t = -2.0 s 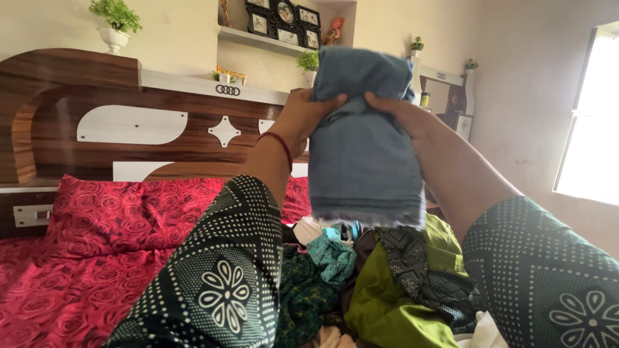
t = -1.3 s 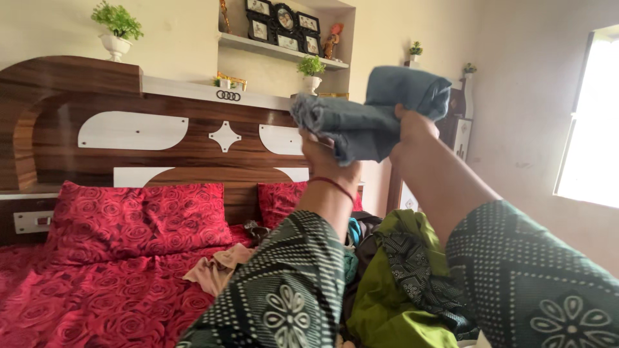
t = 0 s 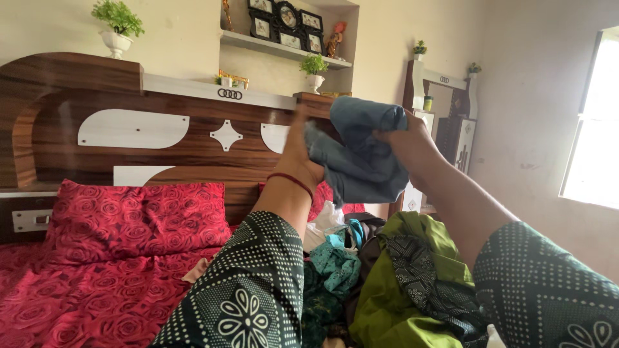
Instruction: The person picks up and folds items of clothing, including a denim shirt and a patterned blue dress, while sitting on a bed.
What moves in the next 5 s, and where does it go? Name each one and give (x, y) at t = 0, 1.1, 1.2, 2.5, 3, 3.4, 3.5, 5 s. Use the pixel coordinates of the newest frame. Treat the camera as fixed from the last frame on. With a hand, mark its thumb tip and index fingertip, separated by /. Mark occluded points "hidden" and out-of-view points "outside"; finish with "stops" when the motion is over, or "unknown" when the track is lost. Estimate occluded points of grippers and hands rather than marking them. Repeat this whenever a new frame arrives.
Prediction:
blue denim garment: (360, 150) (327, 127) (326, 130) outside outside outside outside hidden
left hand: (312, 121)/(328, 124) (312, 111)/(326, 113) (312, 113)/(325, 115) outside outside unknown
right hand: (375, 132)/(373, 118) (355, 112)/(346, 125) (352, 116)/(337, 133) outside outside outside outside outside/(87, 346)

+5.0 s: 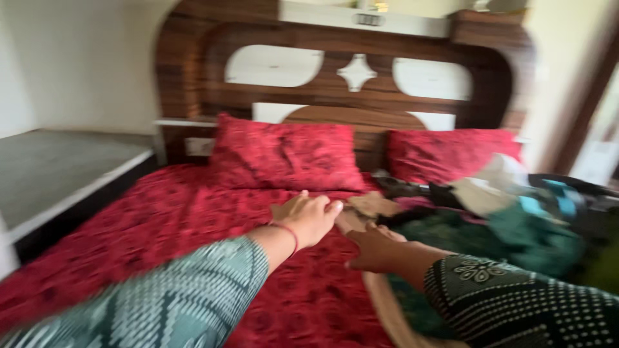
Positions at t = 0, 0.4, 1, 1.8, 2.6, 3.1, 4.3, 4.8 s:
teal floral dress: (532, 240) (532, 240) (532, 240) outside outside (617, 289) outside outside
dark green patterned garment: (440, 242) (440, 242) (502, 241) outside outside stops
left hand: (339, 202)/(326, 208) (481, 253)/(459, 238) (529, 292)/(526, 277) outside outside outside/(601, 311) outside outside
right hand: (347, 270)/(348, 236) (474, 304)/(483, 252) (566, 306)/(563, 276) outside outside/(601, 289) outside outside outside

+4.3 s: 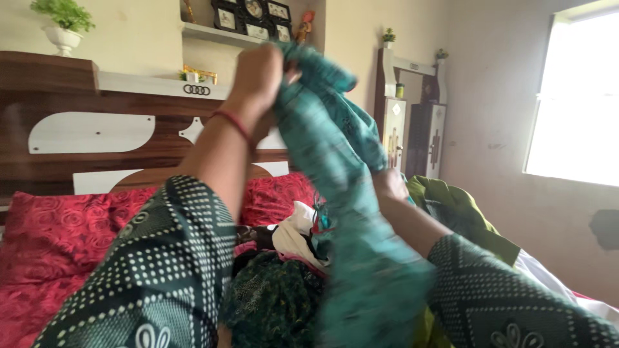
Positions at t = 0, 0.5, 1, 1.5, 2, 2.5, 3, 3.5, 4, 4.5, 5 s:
teal floral dress: (348, 193) (333, 205) (301, 153) (270, 131) (310, 186) (261, 250) (278, 257) (305, 258) (283, 220) (338, 232) (326, 222)
left hand: (290, 70)/(282, 69) (362, 192)/(354, 171) (270, 78)/(266, 82) (224, 11)/(244, 19) (263, 80)/(268, 92) (260, 79)/(273, 105) (230, 119)/(235, 145) (288, 124)/(296, 135) (210, 44)/(219, 49) (280, 87)/(280, 104) (251, 60)/(267, 81)
right hand: (370, 170)/(373, 178) (326, 94)/(306, 90) (340, 119)/(335, 100) (315, 130)/(311, 120) (337, 32)/(336, 35) (329, 203)/(320, 178) (335, 153)/(323, 137) (318, 106)/(309, 112) (325, 137)/(307, 153) (328, 65)/(324, 81) (341, 87)/(325, 107)

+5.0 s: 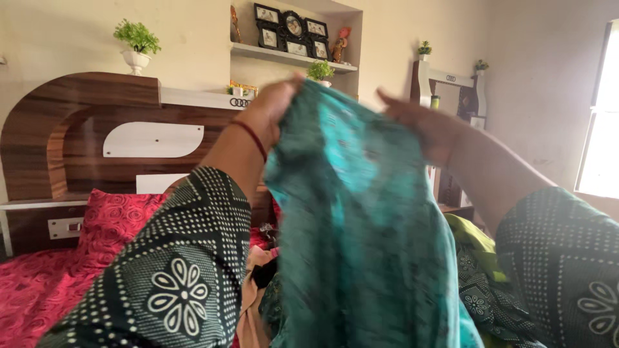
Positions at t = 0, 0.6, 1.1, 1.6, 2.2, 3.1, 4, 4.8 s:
teal floral dress: (363, 227) (282, 231) (351, 237) (310, 231) (365, 255) (323, 225) (335, 253) (339, 268)
left hand: (300, 73)/(313, 91) (184, 32)/(206, 44) (375, 114)/(369, 120) (299, 91)/(308, 103) (278, 247)/(262, 245) (261, 131)/(221, 75) (220, 69)/(232, 75) (353, 98)/(357, 103)
right hand: (384, 99)/(368, 116) (370, 179)/(351, 180) (363, 98)/(358, 96) (386, 109)/(375, 123) (452, 65)/(447, 83) (416, 157)/(435, 115) (433, 179)/(448, 175) (336, 136)/(336, 127)

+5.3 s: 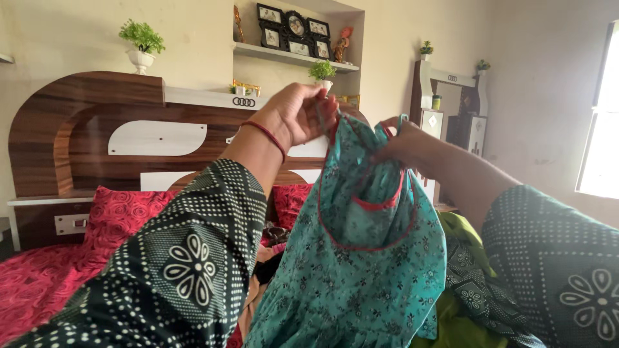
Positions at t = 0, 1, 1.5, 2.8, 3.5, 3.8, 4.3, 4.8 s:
teal floral dress: (353, 261) (383, 266) (395, 279) (362, 275) (367, 292) (377, 292) (378, 290) (354, 271)
right hand: (373, 160)/(378, 131) (420, 142)/(438, 120) (416, 154)/(422, 143) (326, 151)/(314, 153) (323, 196)/(314, 206) (356, 190)/(360, 194) (385, 175)/(391, 177) (360, 154)/(357, 163)

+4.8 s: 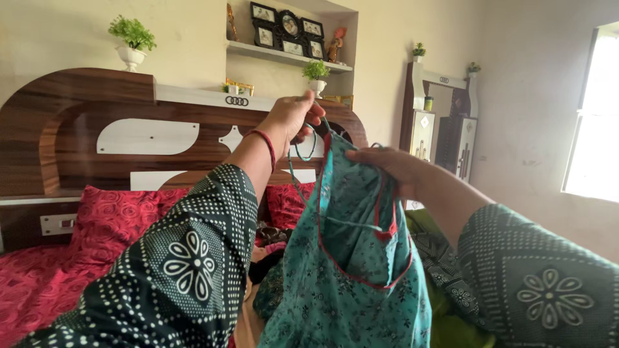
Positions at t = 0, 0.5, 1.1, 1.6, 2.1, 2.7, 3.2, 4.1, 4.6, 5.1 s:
teal floral dress: (348, 271) (372, 270) (373, 275) (380, 290) (377, 279) (354, 271) (321, 272) (293, 250) (278, 242) (325, 243)
left hand: (312, 94)/(319, 116) (325, 185)/(318, 175) (356, 168)/(341, 168) outside (113, 108)/(132, 96) (353, 183)/(345, 186) (320, 120)/(323, 128) (237, 116)/(233, 114) (218, 105)/(214, 106) (368, 136)/(372, 147)
right hand: (354, 153)/(351, 162) (391, 127)/(392, 134) (391, 133)/(397, 141) (385, 153)/(387, 158) (401, 117)/(400, 133) (358, 115)/(357, 121) (346, 129)/(336, 134) (367, 168)/(362, 167) (404, 146)/(406, 148) (360, 122)/(358, 126)

